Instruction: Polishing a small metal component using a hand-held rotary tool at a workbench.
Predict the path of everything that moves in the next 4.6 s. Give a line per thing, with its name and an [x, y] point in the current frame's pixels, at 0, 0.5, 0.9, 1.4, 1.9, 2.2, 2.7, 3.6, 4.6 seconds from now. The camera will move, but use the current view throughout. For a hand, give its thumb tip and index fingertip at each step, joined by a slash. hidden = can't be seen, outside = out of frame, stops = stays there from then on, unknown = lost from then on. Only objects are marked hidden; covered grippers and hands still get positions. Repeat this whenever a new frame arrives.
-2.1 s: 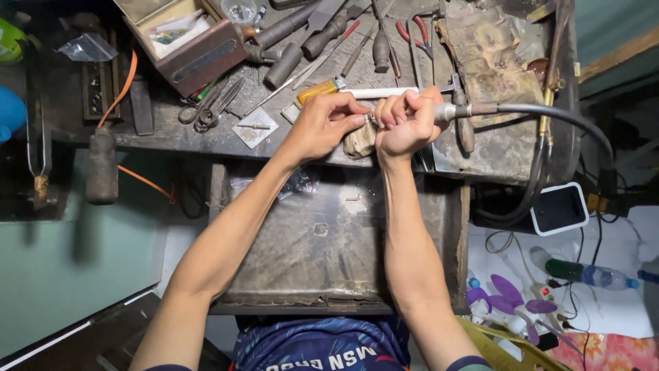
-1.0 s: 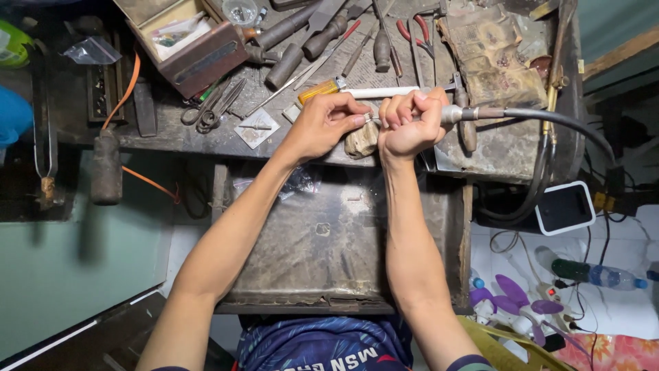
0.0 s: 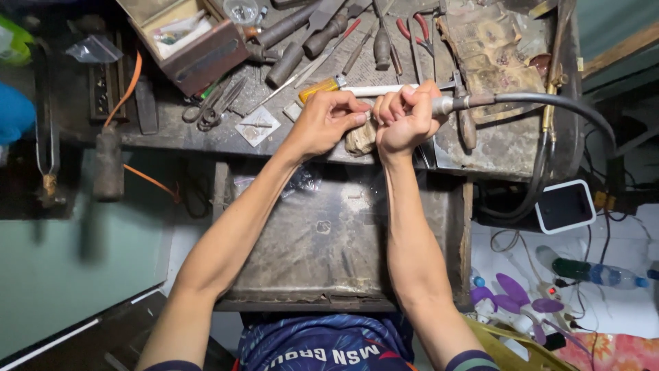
right hand: [404, 86]/[411, 108] [415, 88]/[421, 109] [417, 89]/[423, 108] [409, 84]/[418, 105] [409, 85]/[416, 106] [409, 84]/[416, 106] [407, 83]/[415, 106] [414, 88]/[420, 110] [408, 84]/[415, 106]

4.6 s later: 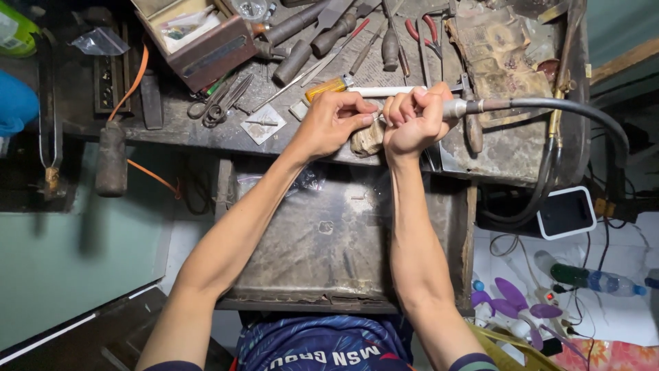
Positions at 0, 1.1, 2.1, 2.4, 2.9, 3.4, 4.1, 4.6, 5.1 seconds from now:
grey rotary tool handpiece with flexible shaft: [446, 109] [446, 109] [475, 102] [471, 100] [474, 101] [471, 107] [475, 110] [452, 114] [449, 113]
white tapered rod: [388, 92] [388, 92] [388, 92] [388, 92] [397, 107] [395, 102] [385, 102] stops
left hand: [374, 118]/[371, 112] [375, 119]/[371, 112] [365, 117]/[370, 80] [365, 119]/[368, 81] [366, 113]/[367, 83] [369, 114]/[372, 87] [371, 118]/[377, 104] stops
right hand: [417, 86]/[424, 109] [417, 87]/[423, 109] [483, 72]/[465, 95] [478, 69]/[458, 92] [483, 71]/[465, 94] [470, 76]/[457, 97] [475, 78]/[455, 101] [440, 85]/[434, 108] [433, 86]/[431, 110]

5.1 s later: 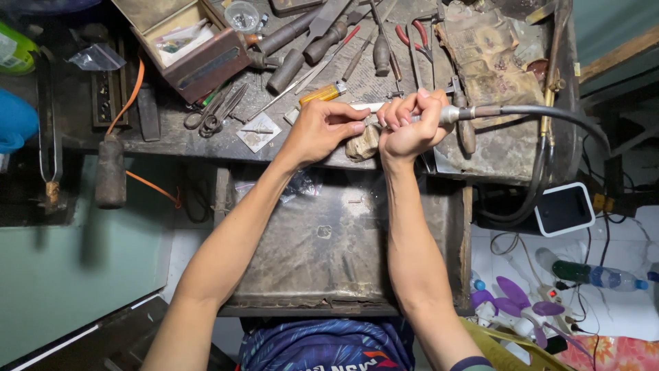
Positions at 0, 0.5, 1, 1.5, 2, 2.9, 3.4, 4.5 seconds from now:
right hand: [422, 90]/[421, 113] [415, 88]/[418, 111] [414, 89]/[419, 112] [414, 89]/[419, 110] [414, 90]/[419, 110] [420, 93]/[422, 113] [407, 91]/[414, 113] [408, 92]/[410, 113]

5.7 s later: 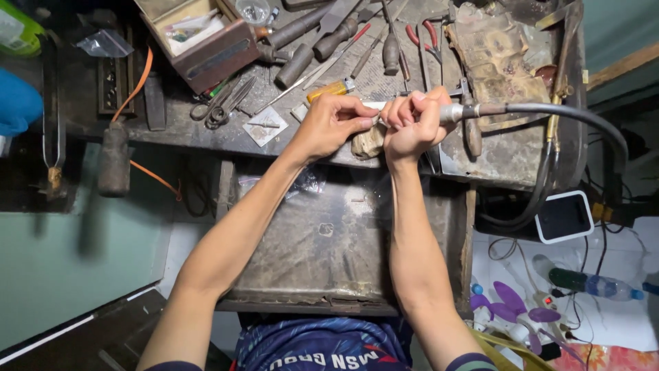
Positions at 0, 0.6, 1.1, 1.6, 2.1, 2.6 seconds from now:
grey rotary tool handpiece with flexible shaft: [442, 113] [442, 114] [441, 114] [441, 114] [438, 117] [479, 116]
right hand: [414, 92]/[420, 114] [415, 92]/[421, 113] [414, 92]/[420, 113] [413, 92]/[419, 113] [413, 94]/[418, 114] [465, 87]/[457, 110]

